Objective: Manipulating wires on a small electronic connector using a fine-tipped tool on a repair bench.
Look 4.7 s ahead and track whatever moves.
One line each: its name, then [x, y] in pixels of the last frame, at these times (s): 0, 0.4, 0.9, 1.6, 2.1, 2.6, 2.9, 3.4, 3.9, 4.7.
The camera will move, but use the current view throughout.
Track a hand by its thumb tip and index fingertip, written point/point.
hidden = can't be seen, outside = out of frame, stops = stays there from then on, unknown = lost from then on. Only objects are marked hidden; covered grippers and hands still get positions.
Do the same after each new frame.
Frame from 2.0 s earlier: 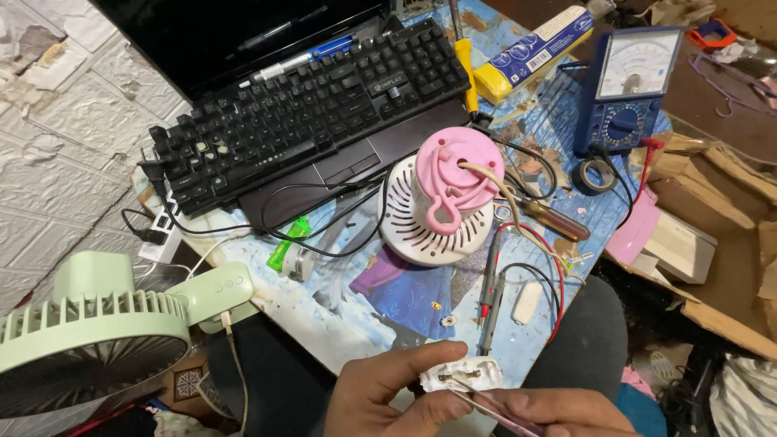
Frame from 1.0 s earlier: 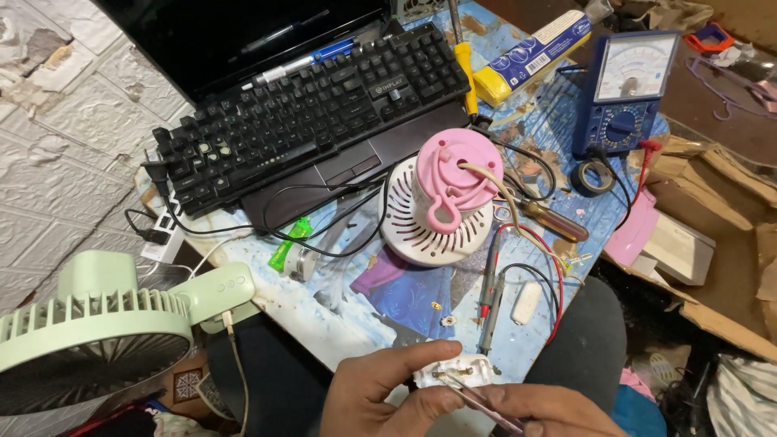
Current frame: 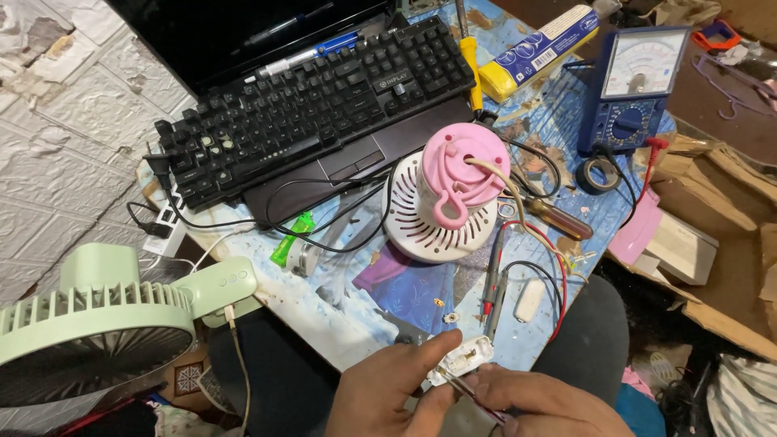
pink metal tweezers: [478, 401] [479, 404] [480, 405] [474, 405] [489, 395] [553, 341] [534, 323] [527, 322] [533, 339] [525, 326]
left hand: [444, 386]/[454, 335] [444, 383]/[456, 335] [446, 384]/[454, 335] [445, 379]/[454, 331] [454, 378]/[453, 329] [453, 378]/[455, 326] [451, 376]/[460, 321] [445, 363]/[467, 331] [435, 364]/[457, 338] [439, 362]/[460, 332]
right hand: [521, 421]/[478, 387] outside/[473, 387] [480, 428]/[474, 387] outside/[474, 389] [520, 434]/[505, 390] [536, 344]/[538, 346] [521, 322]/[529, 321] [515, 324]/[521, 322] [521, 341]/[526, 341] [515, 322]/[515, 326]

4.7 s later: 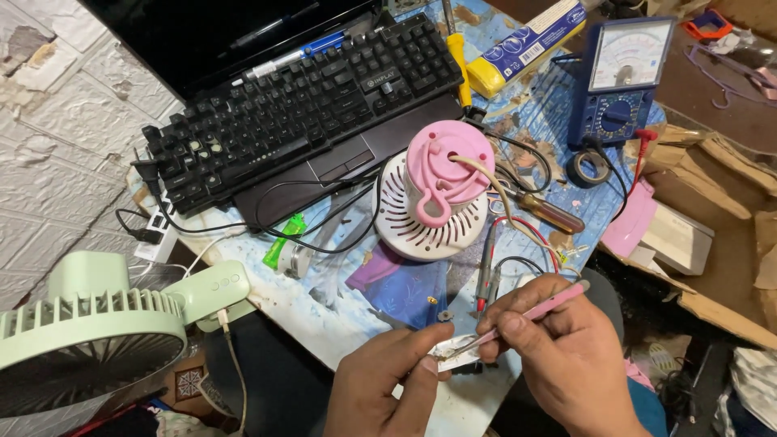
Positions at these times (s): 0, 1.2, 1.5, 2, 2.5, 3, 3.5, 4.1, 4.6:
pink metal tweezers: [517, 320] [512, 312] [523, 324] [516, 327] [518, 327] [517, 326] [517, 332] [525, 334] [513, 326]
right hand: [506, 316]/[507, 321] [491, 311]/[496, 319] [504, 321]/[508, 327] [500, 327]/[509, 326] [502, 327]/[509, 327] [502, 330]/[511, 329] [508, 340]/[516, 337] [510, 333]/[523, 330] [500, 325]/[510, 321]

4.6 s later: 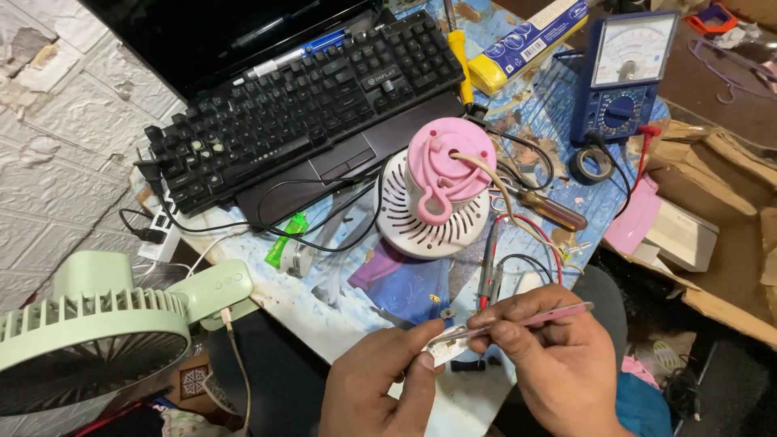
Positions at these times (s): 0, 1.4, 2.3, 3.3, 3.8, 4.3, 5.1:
pink metal tweezers: [512, 324] [509, 325] [498, 314] [500, 318] [515, 332] [516, 339] [516, 342]
right hand: [500, 323]/[509, 319] [502, 329]/[509, 317] [496, 304]/[488, 316] [491, 310]/[494, 316] [500, 322]/[502, 329] [500, 334]/[512, 334] [503, 336]/[510, 330]

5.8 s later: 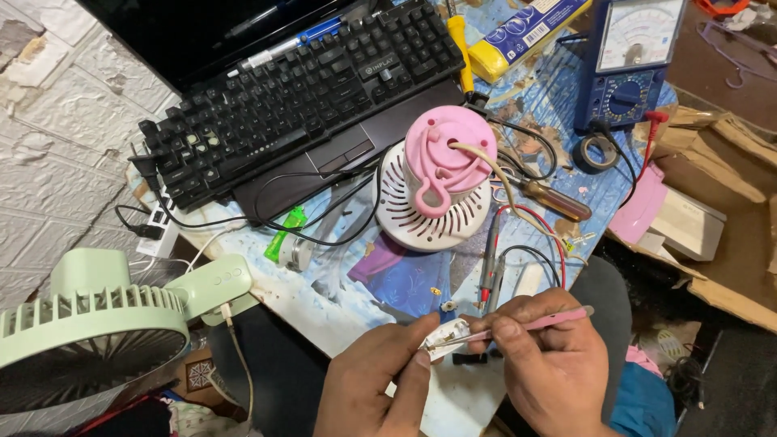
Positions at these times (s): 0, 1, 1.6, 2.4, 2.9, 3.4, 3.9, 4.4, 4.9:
small white plastic switch housing: [444, 339] [445, 336] [443, 337] [442, 342] [443, 344] [444, 342] [441, 342] [434, 350] [436, 351]
pink metal tweezers: [512, 329] [517, 331] [513, 327] [518, 333] [521, 339] [524, 338] [537, 340] [508, 375] [488, 383]
right hand: [506, 321]/[510, 320] [509, 324]/[519, 321] [501, 318]/[508, 317] [507, 322]/[515, 325] [509, 329]/[518, 330] [517, 329]/[520, 327] [528, 334]/[536, 337] [533, 416]/[542, 396] [502, 421]/[495, 369]

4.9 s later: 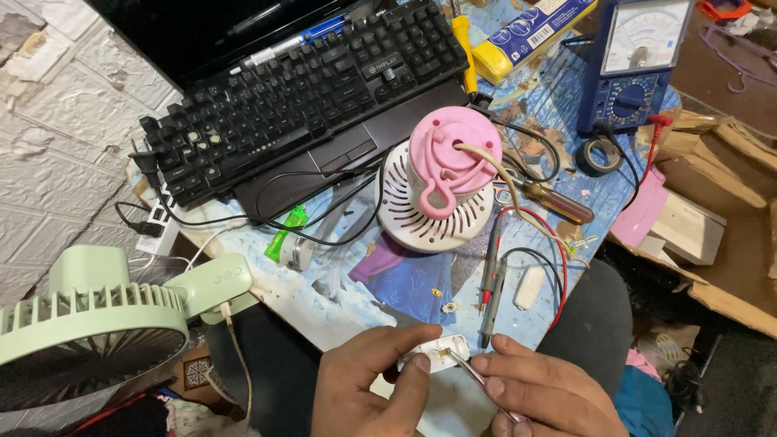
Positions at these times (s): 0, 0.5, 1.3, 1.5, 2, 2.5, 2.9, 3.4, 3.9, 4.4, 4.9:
small white plastic switch housing: [436, 354] [435, 353] [435, 353] [442, 353] [445, 343] stops
pink metal tweezers: [488, 387] [478, 393] [480, 381] [567, 387] [548, 356] [560, 360] [540, 341] [526, 327] [521, 323] [527, 328] [526, 340]
left hand: [422, 361]/[439, 333] [423, 361]/[438, 334] [421, 360]/[435, 334] [424, 357]/[436, 329] [427, 352]/[435, 324] [427, 358]/[437, 330] [429, 359]/[437, 331] [433, 357]/[442, 332] [432, 354]/[441, 327] [440, 354]/[452, 337] [428, 352]/[438, 339]
right hand: [501, 426]/[495, 374] outside/[487, 401] outside/[505, 394] [552, 392]/[566, 380] [542, 354]/[554, 343] [547, 358]/[560, 350] [534, 339]/[540, 339] [523, 319]/[526, 319] [522, 310]/[521, 319] [519, 318]/[523, 315] [520, 339]/[528, 322]

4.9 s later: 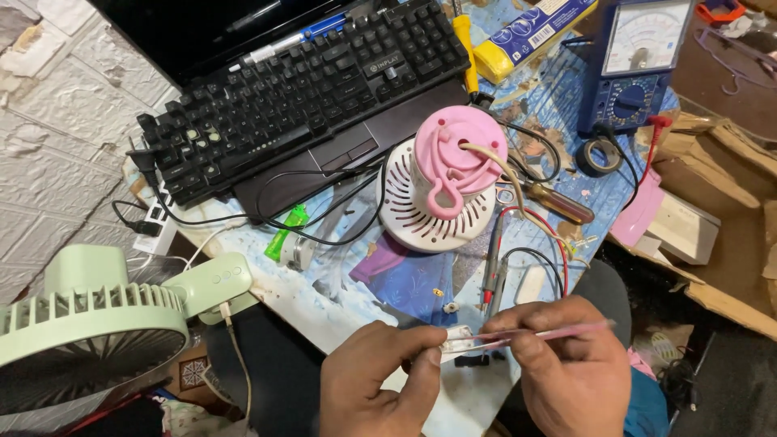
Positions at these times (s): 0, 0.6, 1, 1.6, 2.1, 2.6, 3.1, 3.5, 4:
small white plastic switch housing: [452, 345] [449, 350] [446, 343] [450, 332] [449, 323] stops
pink metal tweezers: [529, 337] [541, 371] [544, 337] [552, 338] [554, 327] [550, 333] [555, 355] [557, 359] [555, 361]
left hand: [432, 350]/[442, 336] [429, 354]/[441, 338] [432, 351]/[436, 319] [436, 345]/[437, 316] [438, 340]/[435, 301] [434, 339]/[433, 313] stops
right hand: [523, 336]/[531, 319] [523, 369]/[535, 357] [535, 327]/[543, 326] [540, 323]/[551, 328] [535, 317]/[552, 320] [530, 319]/[553, 324] [525, 342]/[550, 347] [531, 348]/[552, 349] [523, 353]/[548, 353]

